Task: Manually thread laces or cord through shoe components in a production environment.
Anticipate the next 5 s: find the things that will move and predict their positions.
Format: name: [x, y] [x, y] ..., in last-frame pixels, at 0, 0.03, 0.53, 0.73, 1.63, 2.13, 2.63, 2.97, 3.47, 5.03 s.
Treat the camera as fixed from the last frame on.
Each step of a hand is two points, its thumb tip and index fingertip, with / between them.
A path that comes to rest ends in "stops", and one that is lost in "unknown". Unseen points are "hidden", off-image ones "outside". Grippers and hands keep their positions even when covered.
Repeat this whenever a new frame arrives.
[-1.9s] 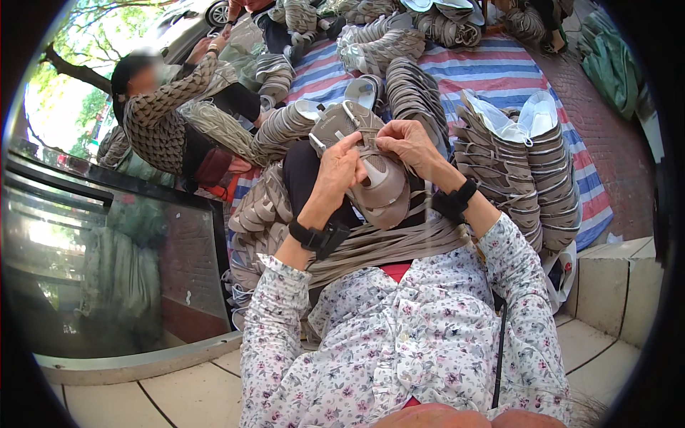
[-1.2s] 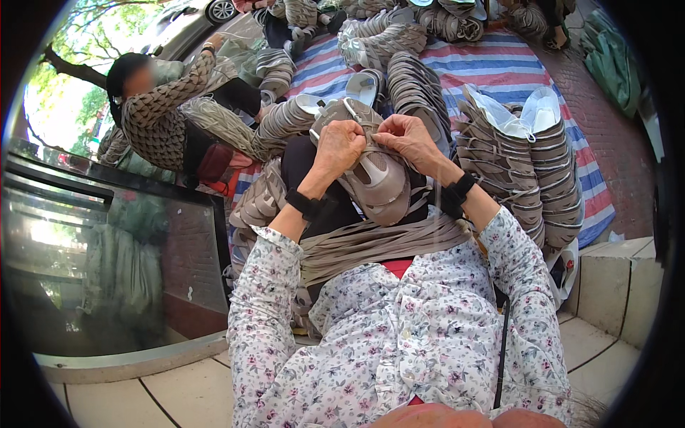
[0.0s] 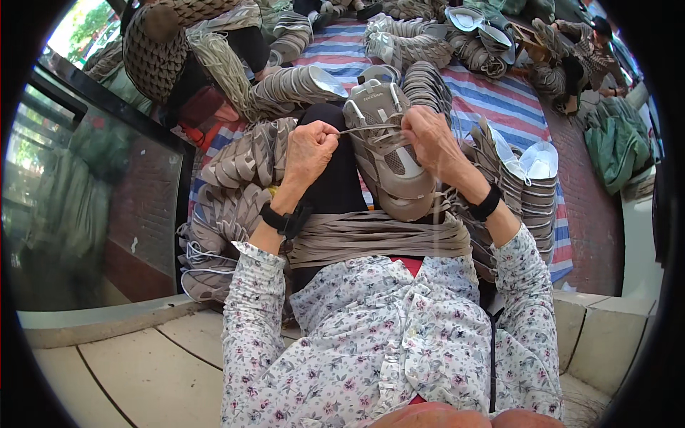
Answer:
flat taupe shoelace: [380, 128] [380, 128] [382, 125] [385, 126] [387, 128] [394, 129] [395, 125] [393, 123] [392, 121] [363, 94]
left hand: [333, 135]/[333, 135] [333, 135]/[333, 135] [228, 143]/[231, 141] [156, 179]/[156, 178] [295, 130]/[296, 124] [359, 137]/[361, 148] [356, 129]/[355, 144] [335, 143]/[337, 157] [190, 122]/[202, 110] unknown
right hand: [406, 134]/[410, 129] [409, 132]/[412, 128] [410, 123]/[410, 122] [414, 121]/[411, 120] [404, 116]/[406, 111] [419, 96]/[416, 87] [421, 88]/[419, 83] [424, 91]/[420, 86] [497, 75]/[479, 61] [396, 124]/[389, 116]

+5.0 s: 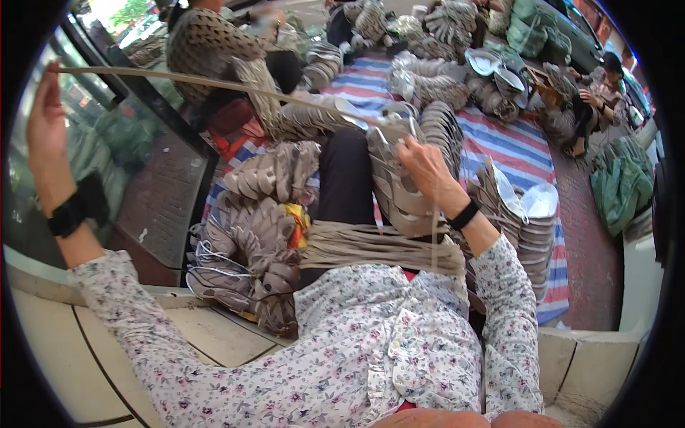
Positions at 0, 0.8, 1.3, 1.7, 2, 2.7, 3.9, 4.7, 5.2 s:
flat taupe shoelace: [385, 124] [402, 170] [402, 166] [399, 167] [407, 165] [418, 163] [418, 164] [416, 161] [410, 166]
right hand: [411, 156]/[406, 149] [605, 182]/[600, 163] [626, 244]/[626, 238] [605, 231]/[603, 226] [494, 173]/[490, 169] [431, 151]/[431, 162] [426, 170]/[437, 171] [429, 156]/[431, 152] [418, 168]/[417, 163]

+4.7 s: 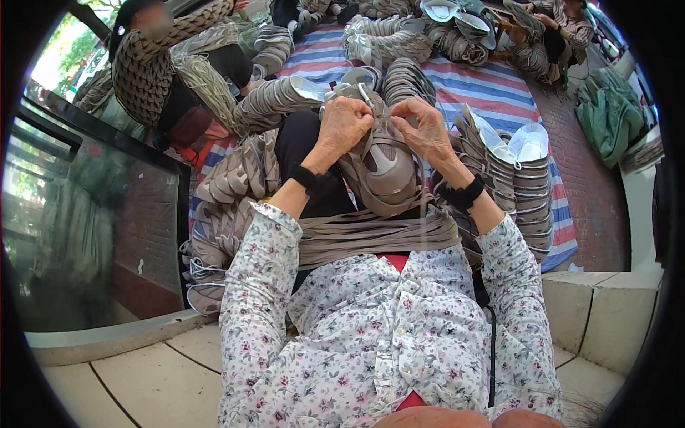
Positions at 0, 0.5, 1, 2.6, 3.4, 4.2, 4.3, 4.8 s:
flat taupe shoelace: [381, 128] [376, 135] [367, 123] [371, 121] [357, 138] [356, 139] [354, 135] [366, 133]
left hand: [369, 118]/[370, 115] [371, 114]/[369, 114] [250, 119]/[251, 117] [116, 227]/[117, 226] [345, 138]/[340, 143] [348, 142]/[343, 146] [342, 142]/[340, 149] [345, 130]/[348, 135]
right hand: [394, 120]/[396, 115] [384, 135]/[382, 130] [384, 123]/[382, 118] [396, 114]/[388, 109] [368, 131]/[361, 126] [366, 134]/[364, 133] [373, 130]/[366, 126] [489, 76]/[488, 79]

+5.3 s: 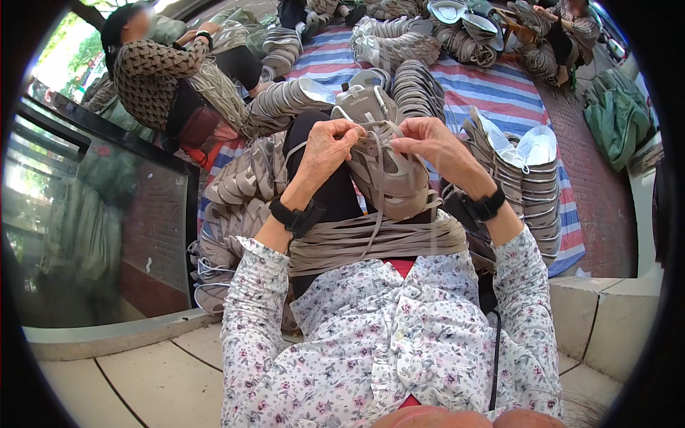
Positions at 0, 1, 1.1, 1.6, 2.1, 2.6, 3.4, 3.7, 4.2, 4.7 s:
flat taupe shoelace: [378, 131] [369, 135] [365, 134] [363, 132] [370, 131] [372, 134] [371, 133] [372, 135] [367, 134] [381, 127]
left hand: [360, 129]/[365, 133] [349, 136]/[354, 142] [322, 132]/[327, 136] [272, 129]/[279, 130] [353, 134]/[351, 125] [358, 133]/[352, 132] [355, 122]/[354, 126] [367, 161]/[358, 163] [360, 181]/[357, 183] [364, 144]/[363, 137]
right hand: [394, 146]/[398, 150] [366, 231]/[352, 216] [375, 226]/[363, 210] [402, 205]/[398, 202] [407, 196]/[402, 193] [405, 177]/[401, 177] [406, 171]/[398, 174] [400, 140]/[391, 141] [390, 123]/[381, 115] [526, 15]/[528, 15]

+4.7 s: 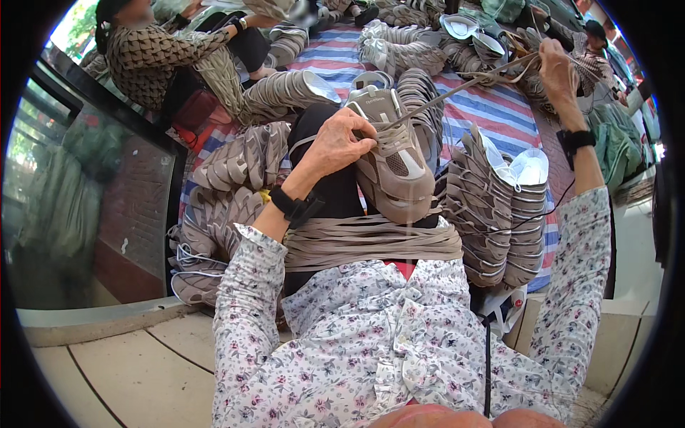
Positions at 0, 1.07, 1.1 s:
flat taupe shoelace: [390, 128] [376, 136] [376, 134]
left hand: [372, 143]/[371, 136] [353, 132]/[343, 144] [353, 133]/[343, 145]
right hand: [542, 45]/[544, 45] [399, 133]/[397, 129] [401, 136]/[398, 131]

